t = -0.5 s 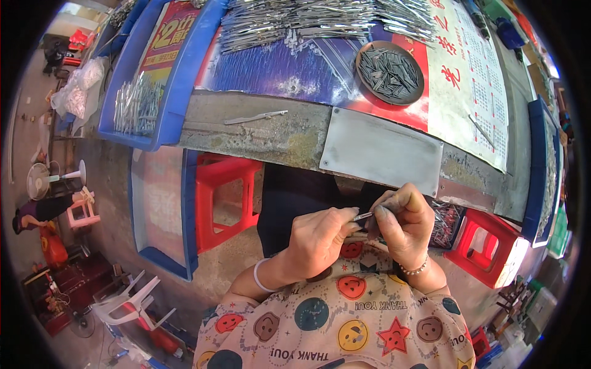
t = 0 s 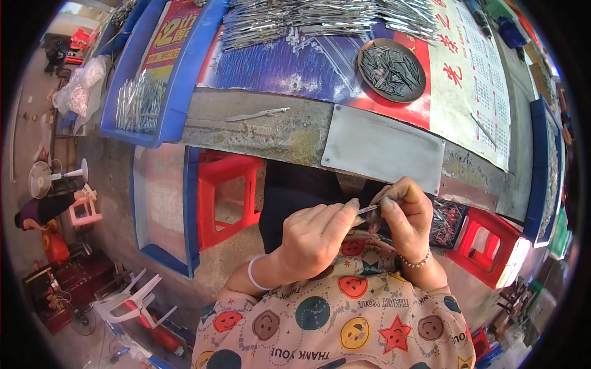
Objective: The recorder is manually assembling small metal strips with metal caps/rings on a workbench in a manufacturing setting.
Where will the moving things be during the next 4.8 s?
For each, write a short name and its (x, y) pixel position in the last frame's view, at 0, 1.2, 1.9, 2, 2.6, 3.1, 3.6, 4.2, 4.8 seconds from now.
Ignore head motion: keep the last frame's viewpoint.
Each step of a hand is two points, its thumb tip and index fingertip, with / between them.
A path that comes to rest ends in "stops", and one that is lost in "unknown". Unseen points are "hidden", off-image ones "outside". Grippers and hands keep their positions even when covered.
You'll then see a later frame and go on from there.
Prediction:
slim silver metal strip: (366, 210) (374, 202) (423, 8) (421, 1) hidden hidden hidden hidden hidden
slim silver metal strip: (258, 114) (258, 114) (258, 114) (258, 114) (258, 114) (281, 115) hidden hidden hidden
left hand: (353, 219)/(355, 200) (356, 211)/(363, 192) (420, 13)/(425, 8) (418, 4)/outside outside (278, 117)/(270, 107) (283, 118)/(272, 110) (288, 341)/(281, 335) unknown
right hand: (385, 200)/(385, 204) (388, 196)/(387, 202) (441, 172)/(449, 169) (438, 174)/(448, 171) (439, 175)/(449, 170) (446, 172)/(448, 168) (453, 154)/(453, 151) (446, 160)/(447, 162) (446, 161)/(449, 163)

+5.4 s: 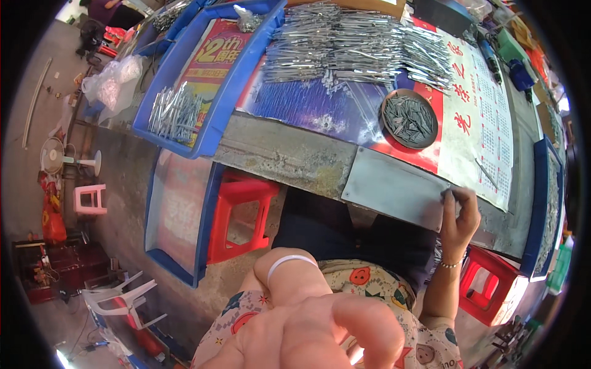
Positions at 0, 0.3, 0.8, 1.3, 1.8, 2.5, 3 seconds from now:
slim silver metal strip: hidden hidden hidden (378, 235) (385, 233) (391, 233) (392, 235)
small dark metal cap piece: hidden hidden hidden hidden hidden (410, 221) (407, 234)
right hand: (449, 195)/(451, 194) (433, 139)/(436, 127) (424, 120)/(424, 113) (424, 121)/(419, 114) (427, 126)/(429, 126) (417, 221)/(415, 215) (415, 233)/(416, 220)

